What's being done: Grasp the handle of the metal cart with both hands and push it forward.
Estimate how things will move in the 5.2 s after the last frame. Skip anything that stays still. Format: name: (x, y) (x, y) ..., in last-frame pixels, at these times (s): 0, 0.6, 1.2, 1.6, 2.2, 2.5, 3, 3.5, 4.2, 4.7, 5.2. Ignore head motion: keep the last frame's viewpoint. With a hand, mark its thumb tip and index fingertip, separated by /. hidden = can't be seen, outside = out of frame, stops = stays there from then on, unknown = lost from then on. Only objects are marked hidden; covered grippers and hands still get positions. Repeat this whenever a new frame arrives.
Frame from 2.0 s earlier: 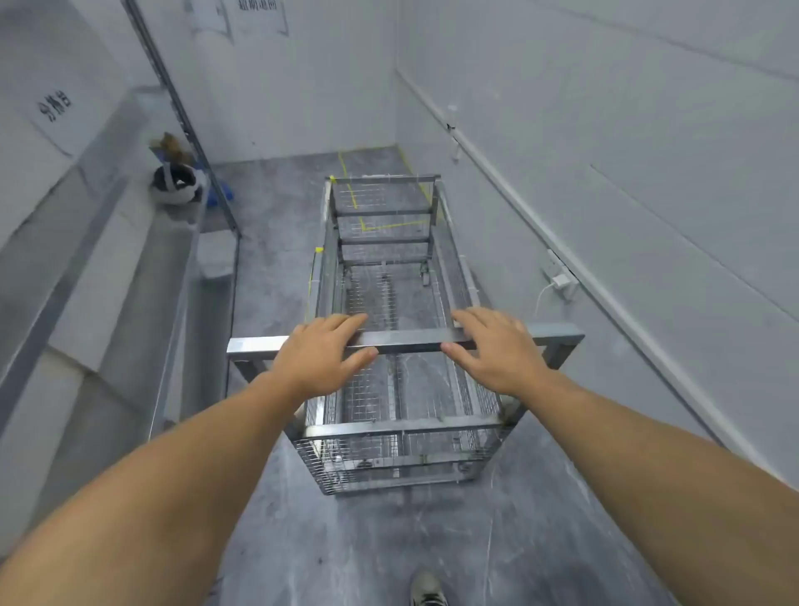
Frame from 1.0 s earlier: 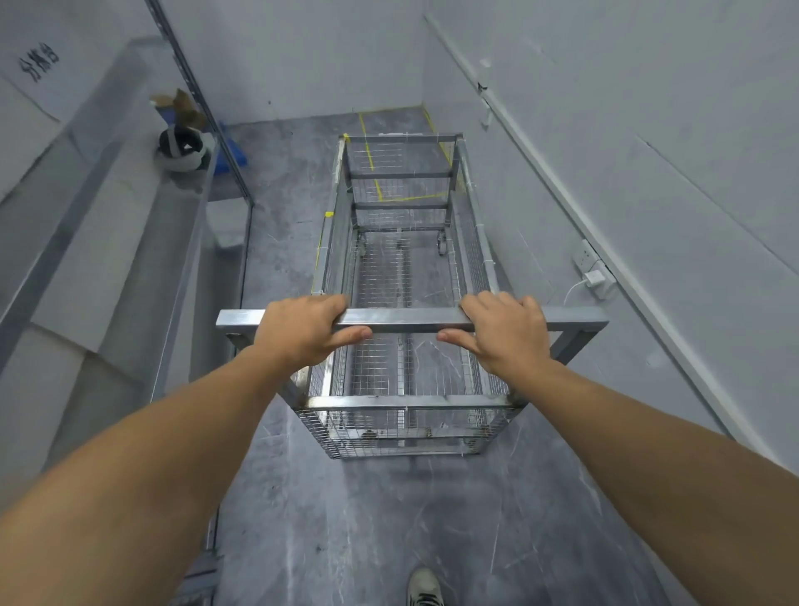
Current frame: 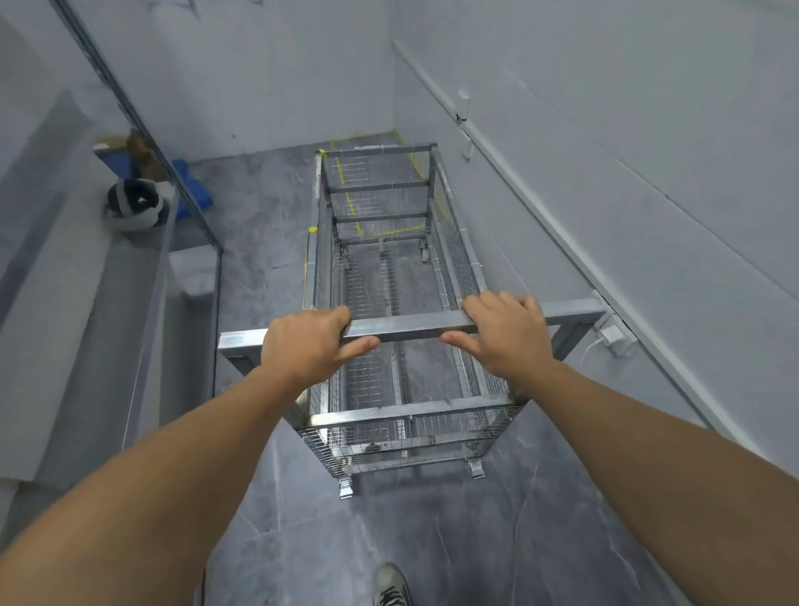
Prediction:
metal wire cage cart: (395, 301) (379, 211) (380, 154) (370, 123) (353, 88) (355, 73) (362, 51) (360, 36) (353, 23) stops
left hand: (379, 338)/(334, 335) (363, 234)/(329, 236) (359, 173)/(331, 174) (354, 136)/(329, 142) (347, 98)/(327, 104) (346, 82)/(327, 87) (351, 57)/(334, 63) (354, 43)/(338, 49) (346, 28)/(332, 34) stops
right hand: (442, 333)/(471, 322) (413, 234)/(441, 231) (402, 172)/(422, 173) (392, 138)/(411, 140) (380, 100)/(400, 106) (378, 83)/(396, 90) (380, 63)/(396, 66) (380, 46)/(395, 51) (371, 29)/(384, 36) stops

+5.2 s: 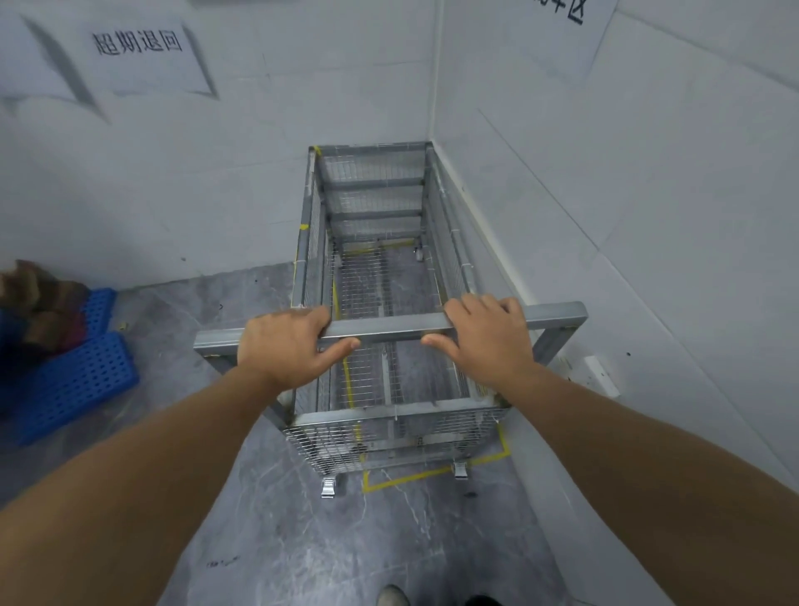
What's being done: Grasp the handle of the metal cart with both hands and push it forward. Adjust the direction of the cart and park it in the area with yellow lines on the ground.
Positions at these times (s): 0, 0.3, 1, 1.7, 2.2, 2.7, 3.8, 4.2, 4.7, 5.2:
metal wire cage cart: (383, 302) (382, 303) (398, 300) (389, 304) (377, 302) (327, 309) (345, 308) (348, 305) (347, 305) (336, 304)
left hand: (358, 337)/(317, 335) (357, 337)/(318, 335) (367, 337)/(327, 333) (365, 335)/(324, 332) (360, 342)/(323, 331) (307, 342)/(278, 333) (306, 341)/(273, 331) stops
right hand: (425, 332)/(456, 320) (424, 334)/(457, 319) (433, 330)/(463, 317) (431, 330)/(462, 317) (426, 329)/(456, 321) (353, 334)/(383, 324) stops

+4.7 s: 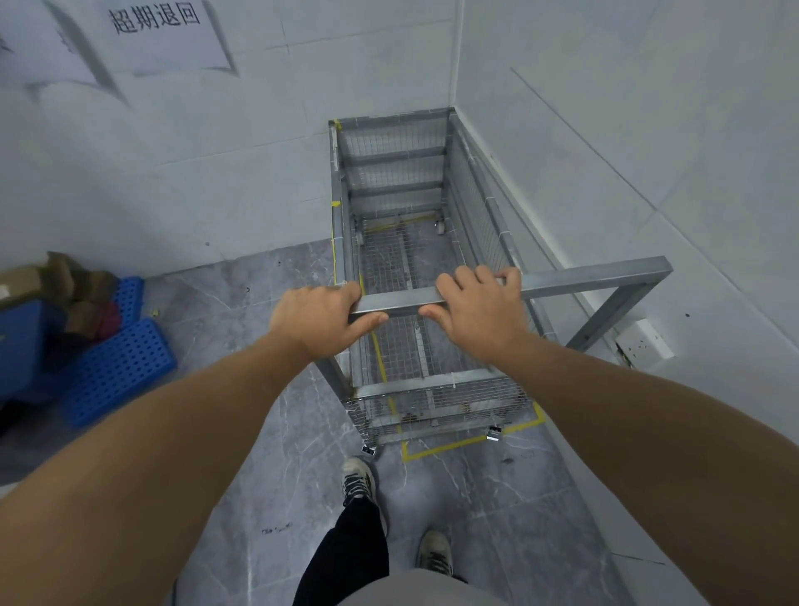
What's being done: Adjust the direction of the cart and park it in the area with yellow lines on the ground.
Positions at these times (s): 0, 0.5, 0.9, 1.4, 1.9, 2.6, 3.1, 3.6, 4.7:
metal wire cage cart: (419, 276) (409, 276) (385, 277) (376, 264) (398, 258) (475, 241) (495, 242) (487, 249) (542, 242)
left hand: (384, 314)/(346, 308) (382, 315)/(346, 308) (362, 314)/(379, 289) (354, 315)/(379, 295) (385, 308)/(407, 289) (461, 288)/(477, 268) (463, 287)/(478, 267) (464, 289)/(464, 264) (519, 274)/(475, 276)
right hand: (424, 304)/(453, 290) (425, 304)/(454, 293) (425, 301)/(449, 286) (458, 280)/(498, 271) (485, 273)/(509, 279) (555, 243)/(578, 254) (560, 240)/(576, 254) (552, 241)/(566, 258) (610, 223)/(615, 249)

